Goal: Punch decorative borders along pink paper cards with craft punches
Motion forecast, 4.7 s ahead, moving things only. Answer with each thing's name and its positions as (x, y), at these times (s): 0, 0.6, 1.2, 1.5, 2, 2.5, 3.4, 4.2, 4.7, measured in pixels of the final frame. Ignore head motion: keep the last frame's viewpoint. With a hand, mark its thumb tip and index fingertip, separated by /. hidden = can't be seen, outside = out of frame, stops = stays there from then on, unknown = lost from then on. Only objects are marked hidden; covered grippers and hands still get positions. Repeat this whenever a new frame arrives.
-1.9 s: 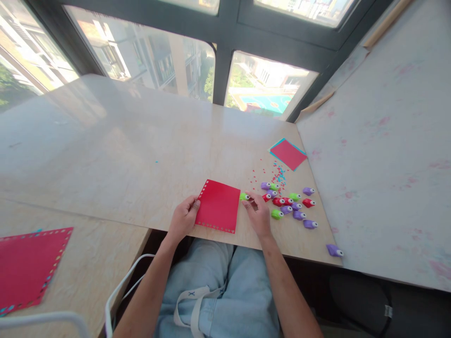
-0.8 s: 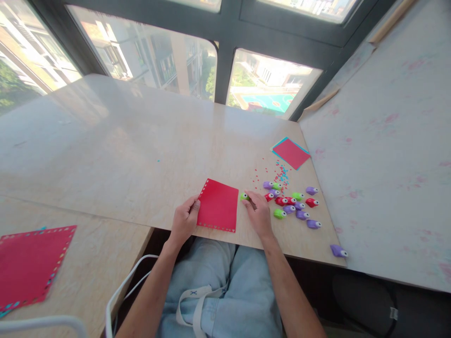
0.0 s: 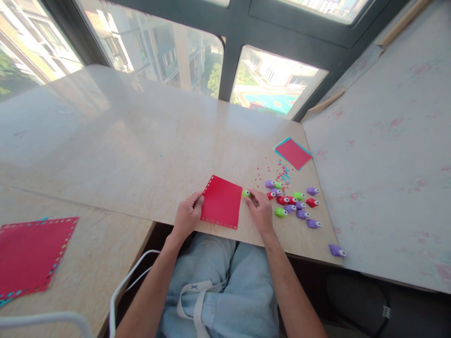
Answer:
left hand: (204, 197)/(209, 194) (204, 197)/(209, 195) (204, 196)/(209, 195) (205, 197)/(210, 194) (208, 196)/(213, 195) (211, 198)/(213, 197) (233, 207)/(232, 191) (232, 210)/(233, 194) (230, 207)/(234, 192)

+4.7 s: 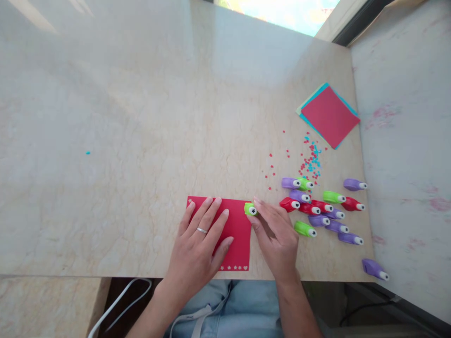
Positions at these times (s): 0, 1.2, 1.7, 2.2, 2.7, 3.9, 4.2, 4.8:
right hand: (254, 218)/(253, 203) (253, 215)/(253, 201) (253, 214)/(252, 199) (253, 213)/(254, 198) (253, 214)/(256, 199) (271, 215)/(268, 199) (259, 206)/(263, 209) (252, 205)/(261, 208)

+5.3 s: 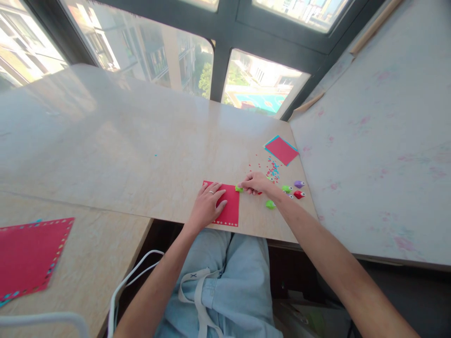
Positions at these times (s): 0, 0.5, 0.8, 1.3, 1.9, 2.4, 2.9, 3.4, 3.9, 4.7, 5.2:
green craft punch: (239, 189) (238, 188) (239, 187) (239, 188) (239, 188) (239, 188) (244, 191) (246, 191) (235, 194) (179, 172) (132, 166)
left hand: (225, 201)/(225, 192) (225, 200)/(225, 192) (225, 200)/(226, 191) (225, 200)/(226, 191) (225, 200)/(225, 191) (224, 200)/(225, 191) (225, 200)/(225, 192) (225, 201)/(225, 192) (230, 197)/(229, 185) (183, 173)/(177, 170) (138, 164)/(136, 162)
right hand: (238, 187)/(245, 189) (237, 186)/(244, 189) (238, 186)/(244, 189) (237, 187)/(244, 189) (238, 186)/(244, 189) (239, 189)/(239, 186) (245, 193)/(246, 191) (242, 195)/(245, 195) (232, 197)/(233, 193) (233, 200)/(230, 196) (234, 200)/(230, 198)

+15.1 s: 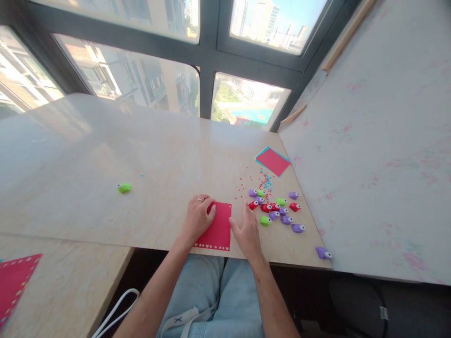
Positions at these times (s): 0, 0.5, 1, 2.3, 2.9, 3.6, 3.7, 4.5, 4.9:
red craft punch: (253, 205) (253, 205) (253, 205) (245, 211) (243, 211) (245, 211) (244, 211) (250, 210) (241, 222)
left hand: (213, 205)/(216, 202) (217, 208)/(218, 202) (223, 213)/(222, 207) (224, 211)/(222, 204) (225, 205)/(221, 204) (227, 207)/(222, 209) stops
right hand: (234, 218)/(239, 203) (239, 218)/(242, 206) (252, 225)/(254, 213) (239, 208)/(243, 208) (242, 212)/(241, 206) (246, 211)/(245, 206) (246, 211)/(245, 206) (251, 213)/(251, 206) (245, 223)/(243, 215)

